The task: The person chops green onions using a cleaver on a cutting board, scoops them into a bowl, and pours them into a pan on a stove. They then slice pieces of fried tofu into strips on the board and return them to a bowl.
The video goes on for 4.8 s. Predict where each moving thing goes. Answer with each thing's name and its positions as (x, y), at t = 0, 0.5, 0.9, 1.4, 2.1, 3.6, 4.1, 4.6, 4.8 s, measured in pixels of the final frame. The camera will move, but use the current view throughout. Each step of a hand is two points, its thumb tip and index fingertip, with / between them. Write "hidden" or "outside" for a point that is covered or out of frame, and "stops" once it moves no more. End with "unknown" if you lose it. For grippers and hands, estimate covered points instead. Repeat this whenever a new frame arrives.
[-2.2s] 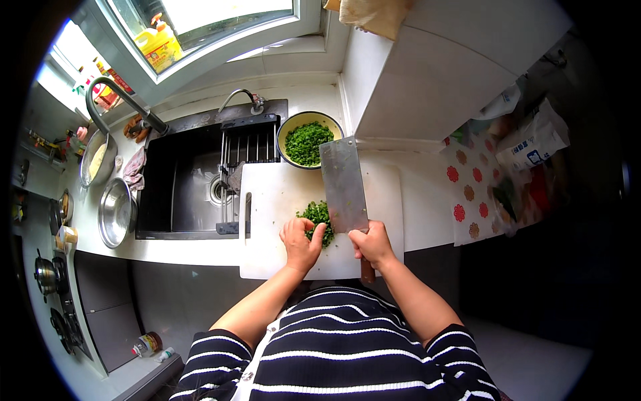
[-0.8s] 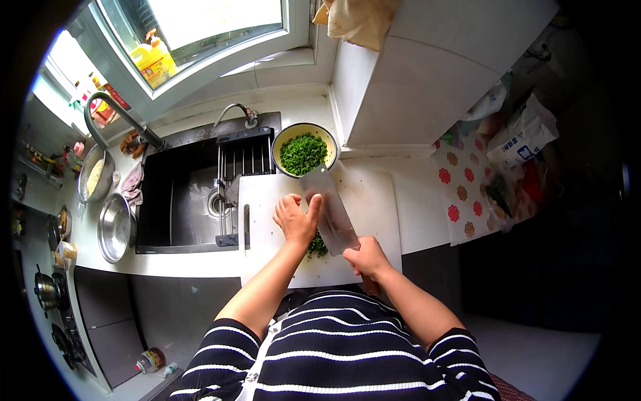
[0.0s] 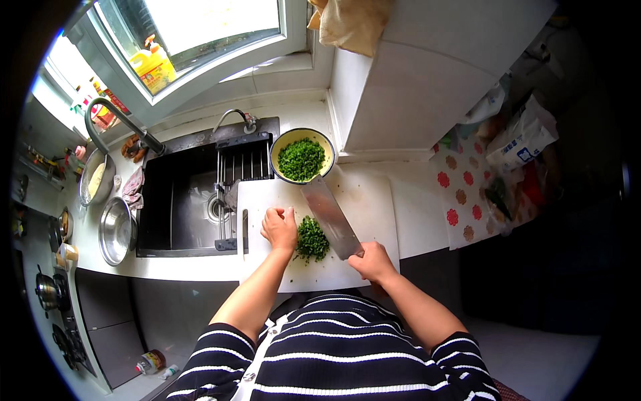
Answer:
steel cleaver with wooden handle: (335, 223) (335, 247) (320, 265) (317, 267) (336, 259) (357, 258) (369, 261) (330, 269) (323, 273)
pile of chopped green onions: (311, 239) (320, 224) (324, 226) (325, 225) (317, 233) (317, 233) (317, 233) (317, 226) (311, 225)
left hand: (292, 208)/(281, 213) (311, 229)/(299, 216) (329, 238)/(310, 222) (329, 231)/(314, 221) (315, 240)/(300, 227) (292, 227)/(283, 223) (325, 266)/(304, 224) (335, 251)/(326, 222) (329, 249)/(327, 230)
right hand: (352, 257)/(355, 259) (364, 256)/(363, 247) (347, 259)/(350, 259) (344, 262)/(346, 262) (368, 255)/(370, 256) (392, 264)/(396, 260) (375, 281)/(377, 290) (326, 284)/(326, 295) (319, 285)/(322, 295)

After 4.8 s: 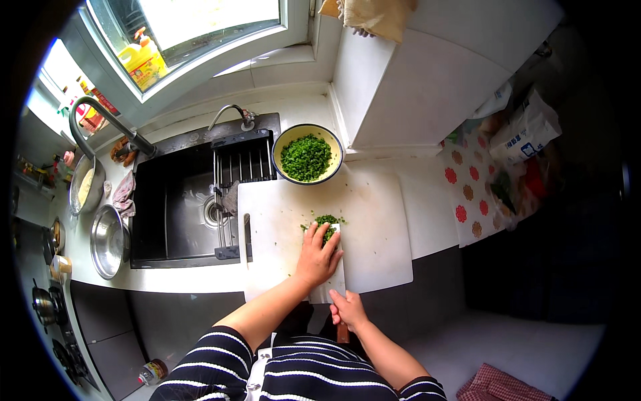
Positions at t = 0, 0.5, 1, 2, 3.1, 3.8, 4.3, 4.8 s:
steel cleaver with wooden handle: (334, 278) (336, 250) (336, 183) (347, 175) (344, 161) (344, 167) (351, 176) (387, 208)
pile of chopped green onions: (325, 230) (323, 194) (284, 147) (300, 150) stops
left hand: (340, 252)/(337, 232) (341, 216)/(339, 195) (320, 142)/(316, 141) (323, 134)/(316, 134) (305, 142)/(303, 138) (320, 151)/(312, 154) (310, 149)/(302, 149) (300, 239)/(297, 233)
right hand: (330, 291)/(334, 301) (339, 264)/(344, 276) (341, 200)/(347, 213) (354, 197)/(359, 210) (353, 189)/(357, 203) (353, 195)/(357, 206) (363, 208)/(364, 218) (400, 237)/(405, 238)

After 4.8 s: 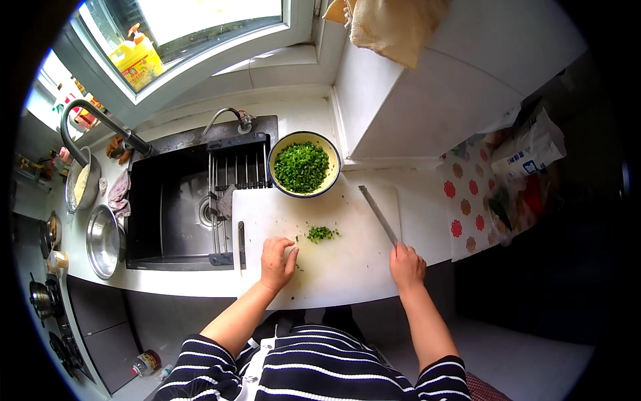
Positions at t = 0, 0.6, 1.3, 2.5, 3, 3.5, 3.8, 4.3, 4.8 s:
steel cleaver with wooden handle: (383, 221) (326, 253) (313, 249) (290, 234) (305, 211) (315, 254) (318, 222) (354, 246) (334, 274)
left hand: (294, 249)/(291, 244) (281, 249)/(279, 246) (283, 279)/(281, 276) (284, 282)/(282, 279) (298, 292)/(296, 288) (292, 289)/(289, 286) (307, 299)/(297, 283) (291, 265)/(286, 257) (315, 257)/(304, 235)
right hand: (394, 250)/(399, 251) (354, 268)/(358, 265) (349, 248)/(345, 241) (322, 227)/(327, 224) (340, 217)/(345, 215) (349, 249)/(354, 247) (353, 232)/(357, 232) (371, 272)/(372, 272) (339, 298)/(345, 307)

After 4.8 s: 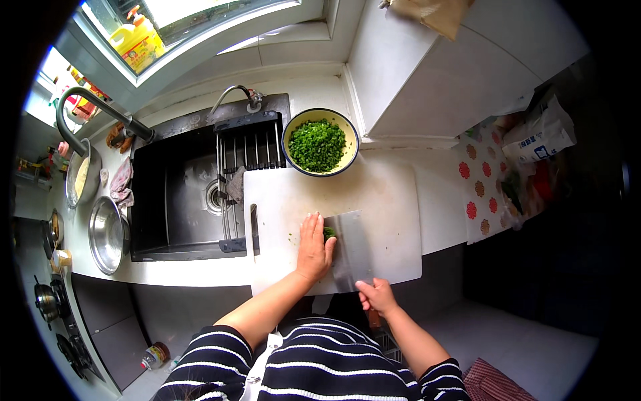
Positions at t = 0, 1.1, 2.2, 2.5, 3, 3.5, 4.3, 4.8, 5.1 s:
steel cleaver with wooden handle: (352, 257) (363, 162) (367, 159) (364, 148) (357, 146) (373, 152) (325, 260) (324, 254) (328, 274)
left hand: (332, 239)/(321, 216) (326, 129)/(321, 130) (336, 137)/(327, 133) (335, 138)/(325, 134) (331, 120)/(318, 119) (322, 158)/(319, 156) (244, 230)/(246, 228) (251, 254)/(253, 253) (247, 271)/(249, 269)
right hand: (357, 283)/(362, 291) (366, 194)/(370, 206) (372, 195)/(372, 208) (368, 184)/(370, 199) (362, 182)/(363, 193) (379, 195)/(377, 200) (361, 271)/(360, 263) (359, 261)/(360, 257) (364, 271)/(370, 268)

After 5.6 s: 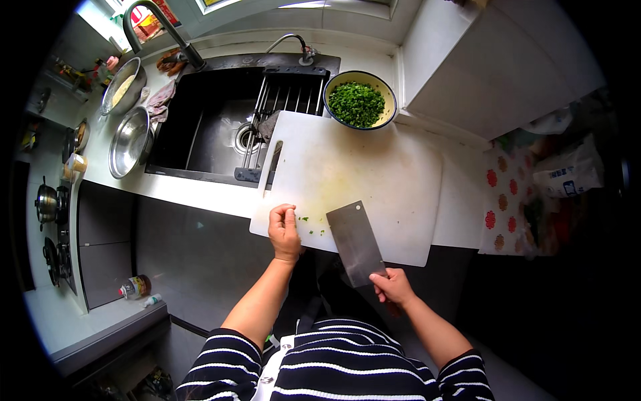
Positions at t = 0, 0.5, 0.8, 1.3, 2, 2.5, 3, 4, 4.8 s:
steel cleaver with wooden handle: (359, 249) (324, 245) (374, 170) (398, 126) (398, 119) (394, 171) (369, 192) stops
left hand: (290, 211)/(291, 208) (300, 207)/(302, 202) (356, 116)/(355, 106) (381, 77)/(376, 74) (377, 98)/(371, 86) (337, 83)/(349, 81) (338, 93)/(347, 93) (335, 92)/(352, 94) (309, 82)/(336, 98)
right hand: (371, 277)/(375, 285) (331, 275)/(335, 285) (376, 208)/(376, 220) (396, 158)/(392, 166) (392, 152)/(389, 162) (411, 211)/(415, 195) (389, 198)/(396, 179) (349, 112)/(351, 91) (337, 138)/(336, 97)

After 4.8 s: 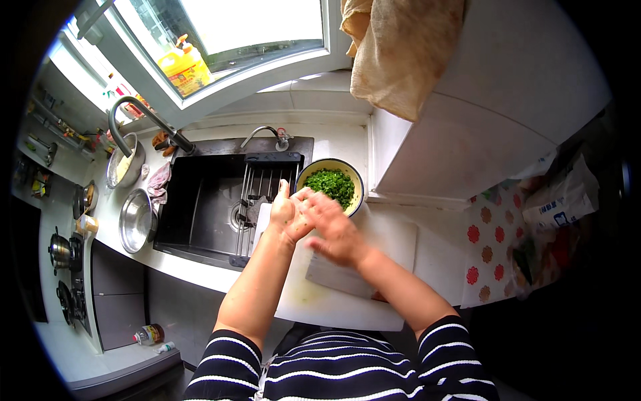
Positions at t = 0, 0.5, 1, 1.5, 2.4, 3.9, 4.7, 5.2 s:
yellow enamel bowl with blue rim: (330, 187) (330, 187) (330, 187) (330, 187) (304, 192) (60, 302) (56, 303) (62, 308)
pile of chopped green onions: (330, 187) (330, 187) (330, 187) (330, 187) (302, 195) (61, 302) (62, 303) (69, 305)
left hand: (281, 180)/(311, 188) (277, 177)/(305, 183) (282, 179)/(313, 183) (283, 185)/(313, 191) (282, 222)/(287, 218) (68, 315)/(70, 315) (62, 313)/(58, 313) (66, 317)/(66, 320)
right hand: (302, 245)/(300, 206) (313, 240)/(317, 209) (318, 237)/(312, 201) (337, 223)/(322, 196) (335, 217)/(350, 202) (58, 293)/(60, 292) (64, 296)/(65, 294) (59, 304)/(58, 301)

